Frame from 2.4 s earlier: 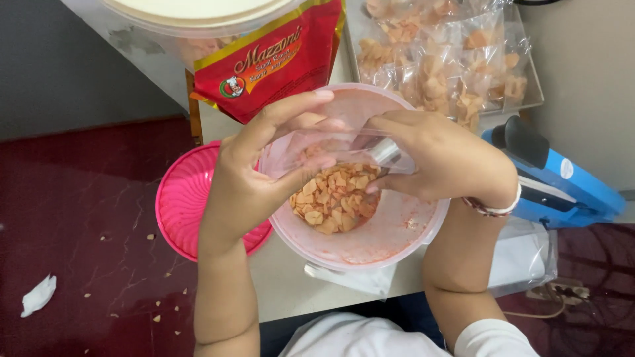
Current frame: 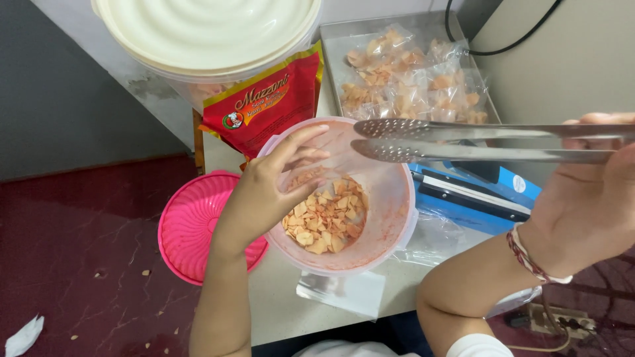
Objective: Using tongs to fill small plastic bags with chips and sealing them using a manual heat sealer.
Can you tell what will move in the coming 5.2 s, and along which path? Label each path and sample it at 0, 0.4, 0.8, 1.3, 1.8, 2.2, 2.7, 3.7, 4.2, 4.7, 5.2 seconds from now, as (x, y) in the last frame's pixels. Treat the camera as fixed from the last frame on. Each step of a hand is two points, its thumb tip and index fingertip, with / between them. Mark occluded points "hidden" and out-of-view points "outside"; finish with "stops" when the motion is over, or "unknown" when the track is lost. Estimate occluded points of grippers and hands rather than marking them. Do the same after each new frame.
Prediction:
metal tongs: (496, 142) (482, 181) (370, 175) (357, 168) (444, 151) (515, 144) (547, 123) (453, 179) (339, 173) (380, 165) (552, 157)
small clear plastic bag: (317, 159) (300, 144) (304, 141) (301, 142) (304, 145) (311, 150) (310, 142) (291, 131) (299, 132) (296, 132) (307, 151)
left hand: (329, 183)/(326, 130) (315, 157)/(299, 103) (313, 157)/(297, 107) (313, 159)/(295, 106) (313, 162)/(297, 109) (317, 170)/(307, 111) (323, 165)/(314, 107) (311, 150)/(288, 98) (310, 151)/(291, 98) (304, 153)/(290, 96) (317, 168)/(311, 108)
right hand: outside/(628, 125) (621, 230)/(562, 189) (361, 191)/(370, 164) (343, 174)/(355, 159) (467, 142)/(485, 122) outside outside (491, 178)/(509, 151) (331, 189)/(331, 153) (378, 167)/(387, 144) (606, 154)/(623, 122)

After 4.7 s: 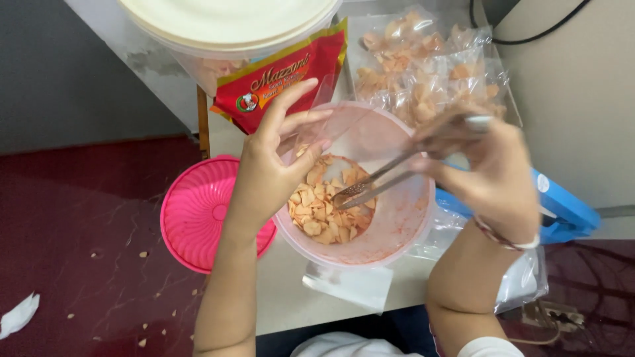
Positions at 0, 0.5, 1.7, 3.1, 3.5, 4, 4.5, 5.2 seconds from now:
metal tongs: (407, 164) (620, 169) outside (385, 169) (430, 154) (454, 143) (395, 157) (387, 163)
small clear plastic bag: (317, 124) (329, 145) (326, 136) (316, 144) (365, 133) (346, 78) (325, 79) (337, 77)
left hand: (324, 146)/(314, 83) (338, 163)/(337, 98) (332, 138)/(329, 84) (307, 147)/(311, 120) (365, 154)/(368, 109) (348, 121)/(354, 86) (348, 124)/(337, 97) (348, 126)/(332, 97)
right hand: (405, 165)/(416, 141) outside outside (391, 200)/(384, 157) (420, 181)/(417, 132) (430, 151)/(441, 107) (377, 177)/(409, 83) (394, 180)/(369, 149)

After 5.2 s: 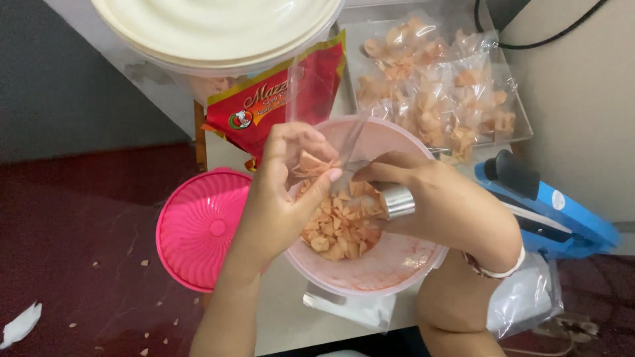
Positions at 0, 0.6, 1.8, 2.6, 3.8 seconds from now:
metal tongs: (379, 203) (362, 226) (545, 210) outside (524, 194)
small clear plastic bag: (322, 124) (318, 130) (325, 160) (351, 155) (346, 145)
left hand: (335, 173)/(317, 145) (333, 171)/(316, 146) (329, 184)/(328, 158) (352, 184)/(348, 158) (348, 177)/(341, 138)
right hand: (387, 221)/(360, 188) (362, 250)/(344, 223) outside outside (489, 200)/(508, 193)

